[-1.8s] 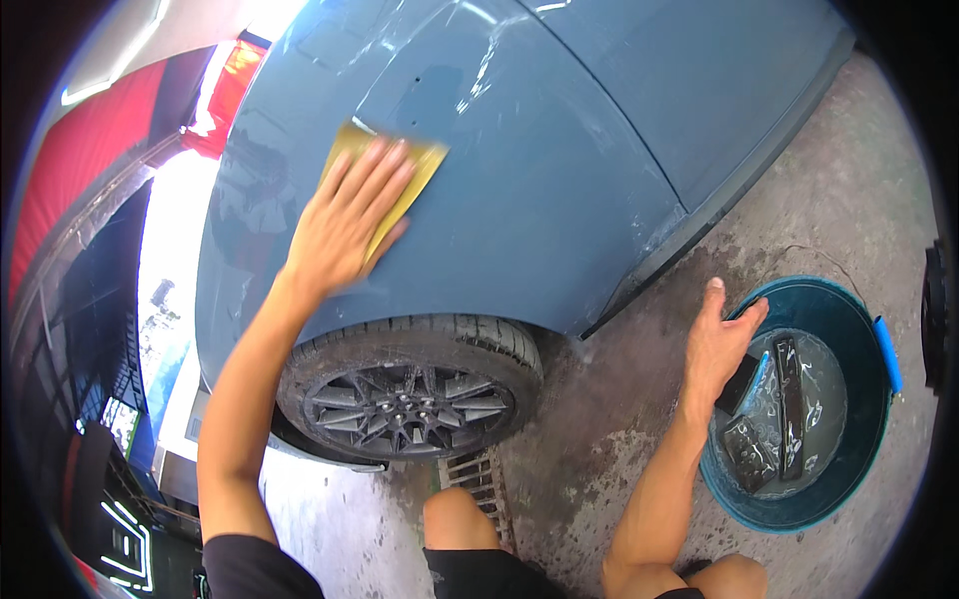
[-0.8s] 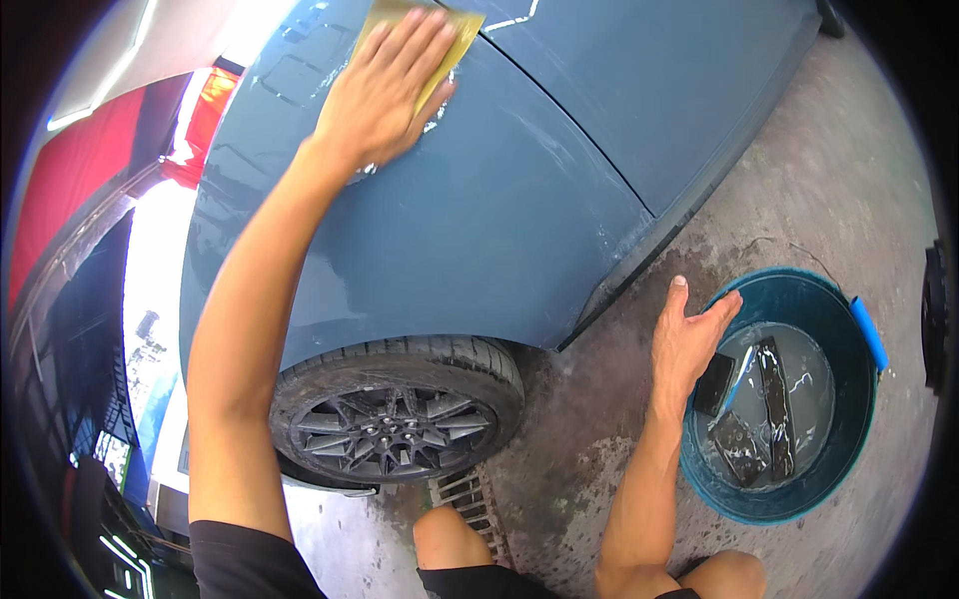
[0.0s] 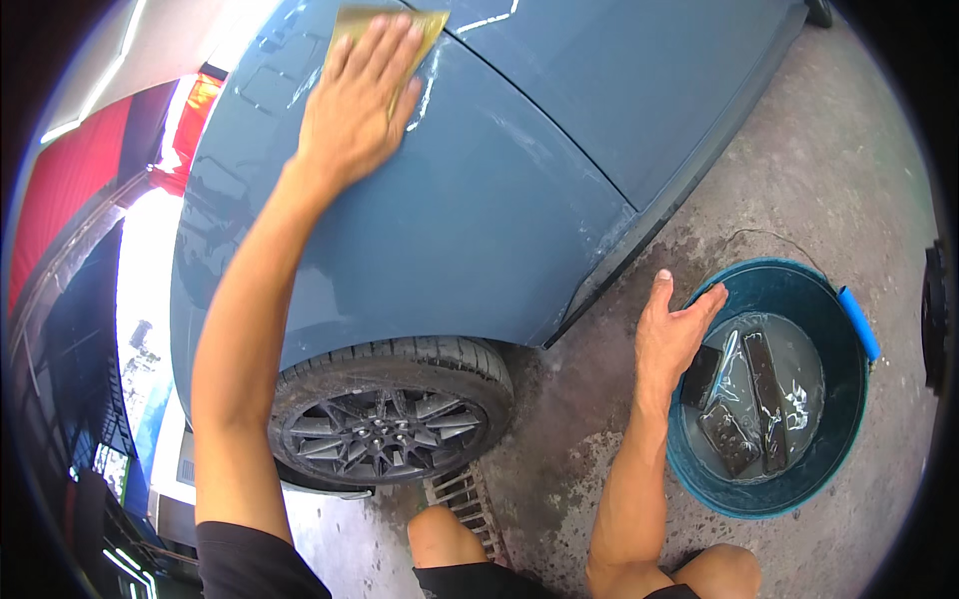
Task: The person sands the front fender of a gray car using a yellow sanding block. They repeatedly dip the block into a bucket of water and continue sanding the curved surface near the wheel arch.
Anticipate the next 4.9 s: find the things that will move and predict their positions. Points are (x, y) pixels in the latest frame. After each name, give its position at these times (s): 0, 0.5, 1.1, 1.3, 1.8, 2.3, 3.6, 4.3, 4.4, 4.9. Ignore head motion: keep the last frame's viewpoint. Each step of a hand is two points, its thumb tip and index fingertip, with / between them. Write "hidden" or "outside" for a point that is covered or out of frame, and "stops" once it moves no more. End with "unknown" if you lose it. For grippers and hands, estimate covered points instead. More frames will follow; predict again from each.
yellow-backed sandpaper sheet: (384, 54) (394, 30) (409, 79) (308, 242) (324, 177) (363, 169) (439, 79) (398, 175) (441, 105) (459, 106)
left hand: (418, 92)/(423, 38) (436, 78)/(439, 18) (419, 129)/(431, 64) (343, 243)/(334, 186) (379, 166)/(368, 105) (385, 208)/(382, 144) (441, 153)/(451, 91) (438, 187)/(439, 133) (468, 149)/(471, 93) (482, 157)/(487, 100)

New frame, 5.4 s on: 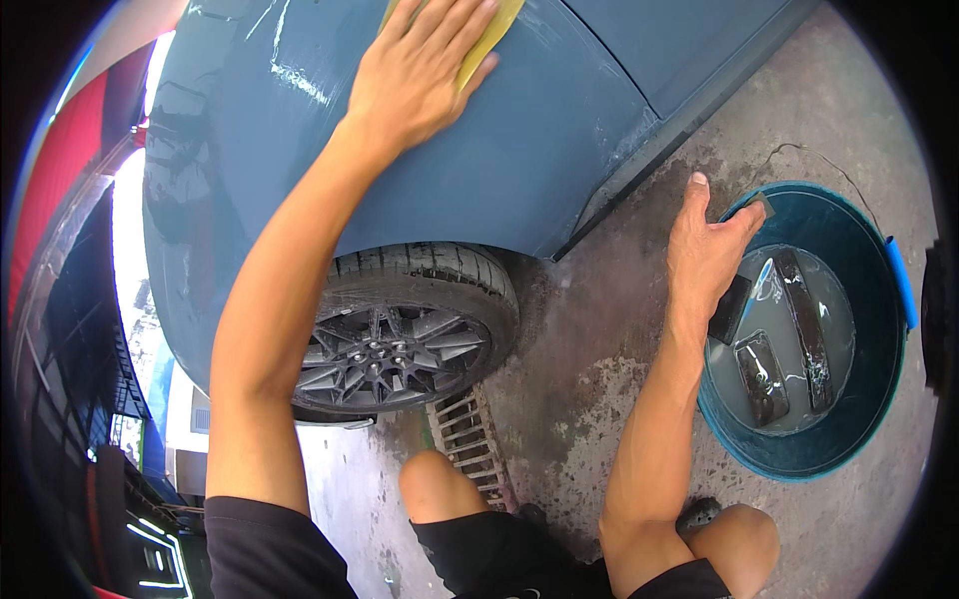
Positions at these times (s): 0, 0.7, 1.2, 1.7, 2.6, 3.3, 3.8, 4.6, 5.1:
yellow-backed sandpaper sheet: (456, 25) (430, 103) (484, 5) outside (412, 70) (393, 196) (496, 204) (280, 231) (265, 243)
left hand: (476, 86)/(478, 25) (462, 134)/(465, 74) (506, 58)/(515, 2) (494, 52)/outside (410, 131)/(425, 70) (395, 241)/(432, 192) (480, 242)/(521, 207) (285, 281)/(308, 222) (294, 270)/(293, 217)

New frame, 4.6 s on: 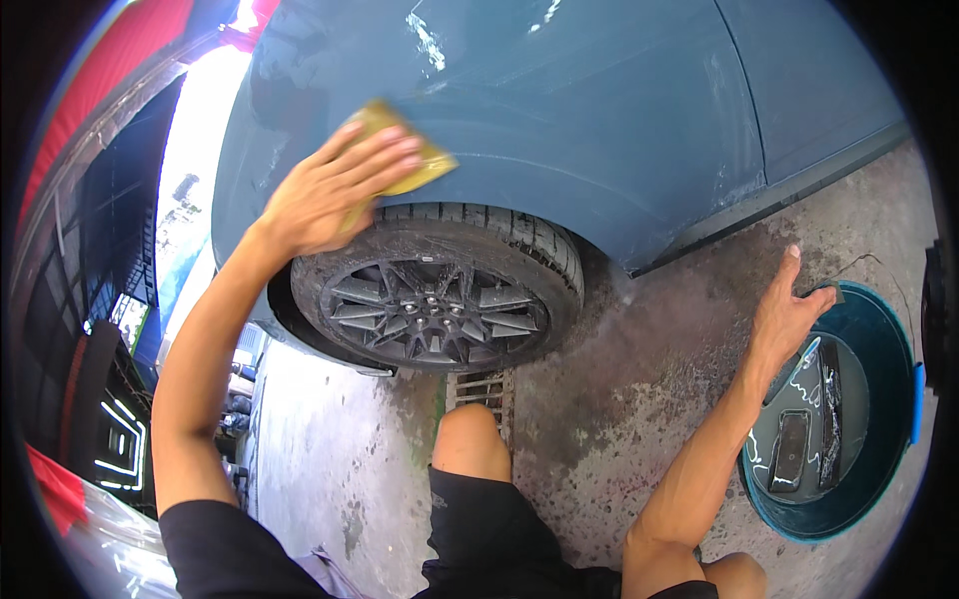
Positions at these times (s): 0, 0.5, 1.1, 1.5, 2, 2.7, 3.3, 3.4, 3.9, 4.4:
yellow-backed sandpaper sheet: (390, 154) (371, 161) (470, 38) outside outside (488, 162) (605, 216) (625, 228) (709, 283) (600, 297)
left hand: (374, 207)/(425, 155) (392, 198)/(413, 144) (493, 77)/(508, 14) (517, 39)/outside outside (516, 216)/(526, 154) (786, 411)/(794, 386) (777, 419)/(777, 406) (707, 254)/(729, 269) (559, 258)/(554, 236)

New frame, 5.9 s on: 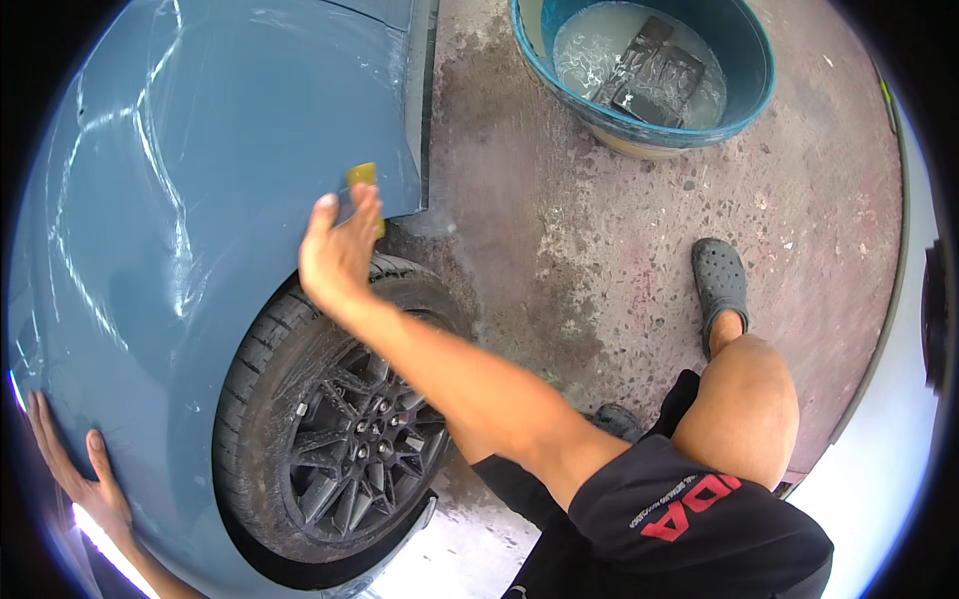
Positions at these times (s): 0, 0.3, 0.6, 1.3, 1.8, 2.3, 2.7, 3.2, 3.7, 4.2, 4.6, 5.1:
yellow-backed sandpaper sheet: (364, 198) (405, 187) (398, 193) (219, 340) (360, 184) (384, 136) (395, 174) (381, 127) (382, 50) (379, 92) (381, 94) (385, 39)
right hand: (337, 191)/(373, 189) (371, 184)/(403, 189) (369, 193)/(403, 189) (238, 386)/(218, 306) (315, 208)/(359, 173) (355, 131)/(391, 120) (363, 170)/(395, 158) (350, 139)/(383, 121) (348, 63)/(384, 51) (348, 106)/(380, 81) (343, 99)/(379, 79) (344, 61)/(382, 43)

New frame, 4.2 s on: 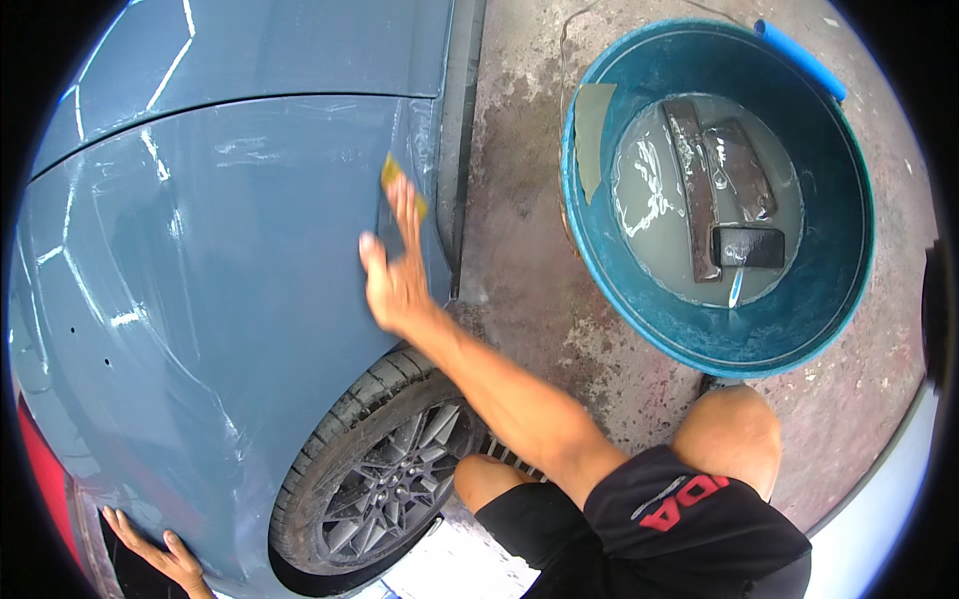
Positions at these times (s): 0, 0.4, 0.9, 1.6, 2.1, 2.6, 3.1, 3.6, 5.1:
yellow-backed sandpaper sheet: (402, 192) (404, 195) (409, 112) (419, 181) (419, 220) (419, 258) (406, 129) (379, 164) (401, 143)
right hand: (365, 218)/(404, 169) (359, 209)/(402, 166) (358, 150)/(407, 110) (374, 207)/(419, 175) unknown

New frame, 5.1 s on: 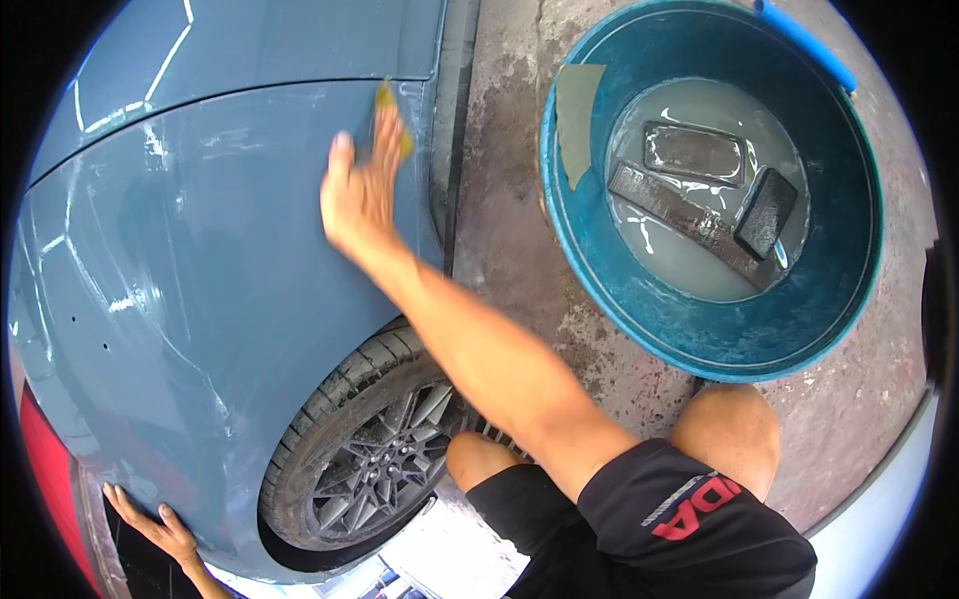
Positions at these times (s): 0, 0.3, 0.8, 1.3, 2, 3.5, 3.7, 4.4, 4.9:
yellow-backed sandpaper sheet: (391, 123) (404, 106) (408, 206) (406, 205) (335, 241) (350, 198) (376, 185) (407, 199) (379, 217)
right hand: (343, 129)/(393, 109) (354, 124)/(401, 105) (360, 225)/(409, 195) (358, 226)/(401, 194) (294, 272)/(329, 206) (303, 244)/(349, 197) (326, 220)/(373, 180) (365, 229)/(405, 187) (336, 265)/(379, 213)

